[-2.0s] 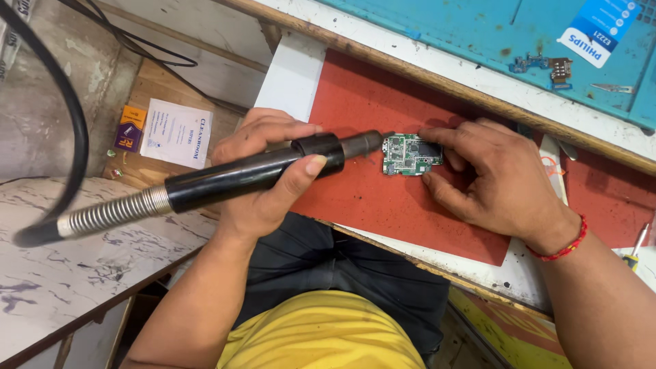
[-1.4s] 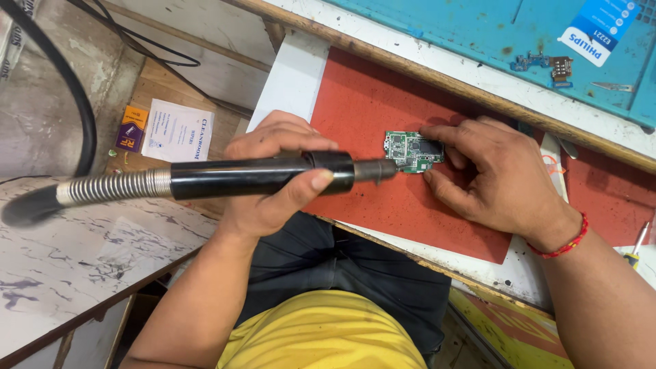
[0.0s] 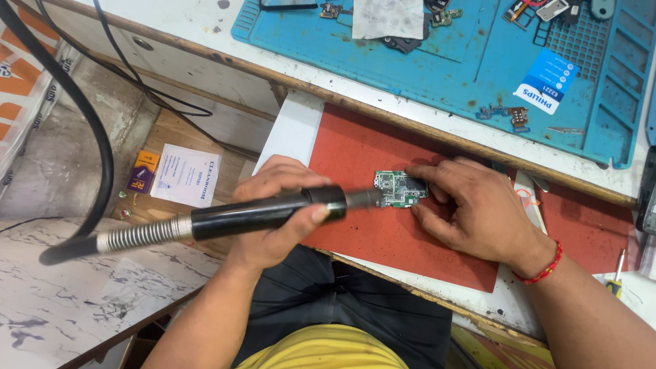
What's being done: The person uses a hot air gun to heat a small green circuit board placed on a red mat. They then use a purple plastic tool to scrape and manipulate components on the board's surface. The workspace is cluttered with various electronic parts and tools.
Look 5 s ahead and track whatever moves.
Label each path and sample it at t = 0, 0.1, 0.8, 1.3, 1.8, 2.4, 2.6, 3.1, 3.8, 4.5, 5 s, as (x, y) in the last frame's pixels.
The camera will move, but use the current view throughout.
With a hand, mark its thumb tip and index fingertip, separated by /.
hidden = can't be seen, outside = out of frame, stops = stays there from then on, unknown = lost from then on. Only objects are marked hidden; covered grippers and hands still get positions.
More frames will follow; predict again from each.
small green circuit board: (401, 189) (401, 189) (401, 189) (401, 189) (401, 189) (394, 183) (396, 190) (391, 186) (389, 189) (385, 198) (383, 198)
left hand: (327, 212)/(320, 186) (325, 208)/(319, 182) (318, 210)/(316, 187) (322, 214)/(316, 186) (321, 204)/(316, 183) (318, 206)/(316, 186) (322, 206)/(318, 183) (318, 201)/(314, 180) (323, 208)/(317, 183) (334, 217)/(327, 184) (332, 212)/(324, 188)

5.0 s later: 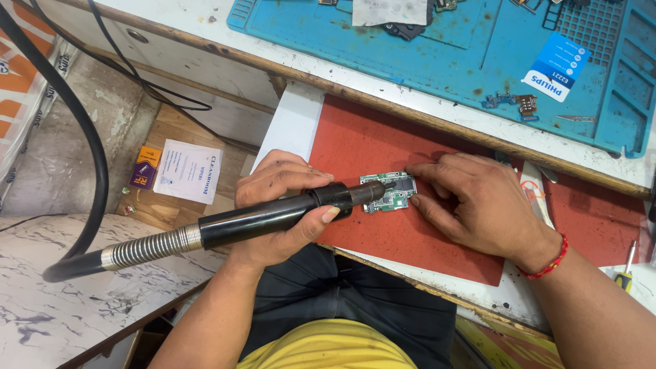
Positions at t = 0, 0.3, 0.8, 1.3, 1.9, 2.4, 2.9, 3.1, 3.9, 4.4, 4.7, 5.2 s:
black hot air gun: (273, 216) (269, 217) (268, 218) (270, 219) (270, 219) (268, 216) (269, 220) (269, 220) (277, 224) (258, 213) (270, 214) (263, 208)
left hand: (336, 208)/(326, 183) (333, 207)/(323, 184) (332, 209)/(323, 186) (334, 212)/(325, 189) (334, 213)/(325, 188) (333, 207)/(323, 184) (335, 213)/(324, 188) (334, 213)/(323, 187) (344, 228)/(334, 192) (321, 211)/(315, 178) (329, 214)/(325, 183) (322, 207)/(319, 185)

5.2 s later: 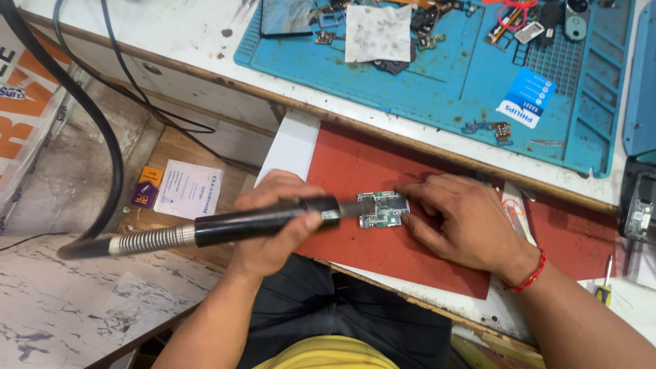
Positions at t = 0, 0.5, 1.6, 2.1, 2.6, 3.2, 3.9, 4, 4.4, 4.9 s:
black hot air gun: (264, 220) (266, 217) (265, 215) (268, 215) (318, 242) outside outside outside (156, 12) (156, 12)
small green circuit board: (383, 209) (384, 210) (394, 203) (395, 204) (395, 204) (395, 204) (395, 204) (395, 204) (420, 199) (410, 199)
left hand: (319, 220)/(316, 200) (322, 218)/(317, 200) (312, 214)/(310, 199) (307, 211)/(302, 189) (286, 228)/(292, 202) outside outside outside (155, 2)/(183, 15) (400, 232)/(385, 177)
right hand: (411, 220)/(401, 189) (415, 219)/(401, 191) (406, 231)/(404, 182) (404, 229)/(408, 180) (394, 234)/(398, 181) (415, 212)/(451, 144) (414, 213)/(442, 146) (413, 211)/(441, 144) (436, 215)/(446, 181) (533, 259)/(565, 231)

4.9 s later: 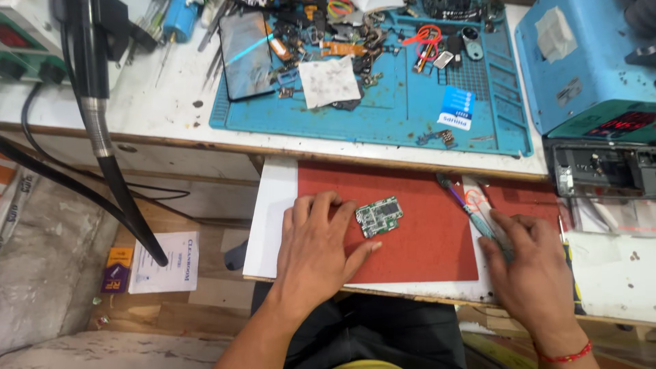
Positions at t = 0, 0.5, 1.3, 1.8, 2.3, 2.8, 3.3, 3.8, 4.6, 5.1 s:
small green circuit board: (379, 216) (374, 223) (367, 219) (367, 211) (373, 214) (377, 218) (370, 217) (363, 218) (376, 222) (382, 218)
purple toothbrush: (476, 217) (483, 226) (405, 253) (399, 226) (404, 230) (391, 234) (388, 223) (390, 245) (406, 231) (402, 238)
left hand: (377, 247)/(352, 204) (372, 249)/(350, 218) (371, 246)/(353, 222) (372, 246)/(351, 222) (376, 246)/(354, 222) (374, 248)/(350, 211) (369, 251)/(346, 212) (362, 242)/(345, 217) (368, 242)/(344, 219) (367, 241)/(347, 216)
right hand: (483, 239)/(498, 211) (486, 244)/(495, 222) (441, 286)/(408, 245) (424, 254)/(406, 217) (434, 261)/(411, 223) (438, 278)/(405, 237) (418, 269)/(387, 233) (423, 271)/(395, 232) (443, 269)/(406, 229) (443, 249)/(406, 222)

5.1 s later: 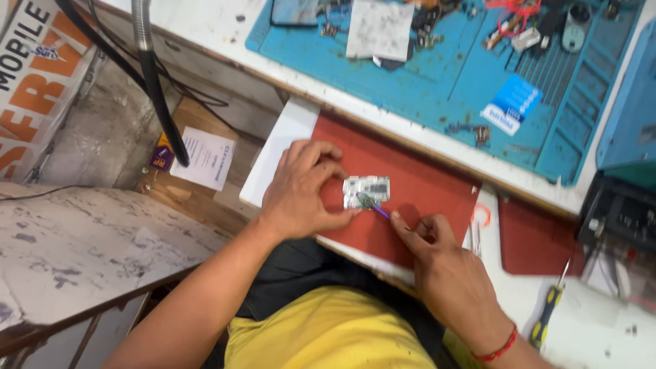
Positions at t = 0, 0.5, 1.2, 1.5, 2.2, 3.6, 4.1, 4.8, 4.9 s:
purple toothbrush: (391, 217) (406, 200) (386, 213) (375, 207) (368, 211) (391, 209) (372, 207) (379, 204) (385, 196)
right hand: (426, 243)/(401, 204) (430, 252)/(405, 202) (392, 260)/(386, 206) (389, 250)/(377, 203) (391, 250)/(379, 199) (405, 252)/(397, 200) (399, 243)/(381, 194) (405, 239)/(386, 192) (402, 249)/(381, 198)

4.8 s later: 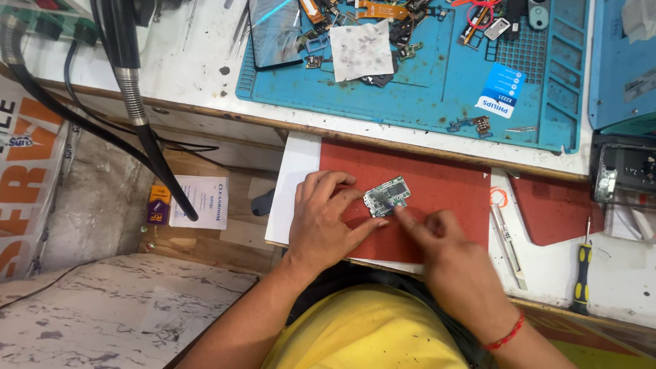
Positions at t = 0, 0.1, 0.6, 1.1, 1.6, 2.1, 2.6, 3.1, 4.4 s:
purple toothbrush: (401, 214) (404, 204) (415, 223) (397, 212) (396, 224) (378, 214) (395, 211) (410, 204) (402, 217)
right hand: (435, 241)/(405, 201) (434, 252)/(401, 208) (451, 258)/(419, 208) (431, 238)/(402, 198) (431, 263)/(400, 216) (421, 260)/(389, 214) (433, 240)/(404, 199) (433, 245)/(411, 200) (441, 257)/(412, 200)

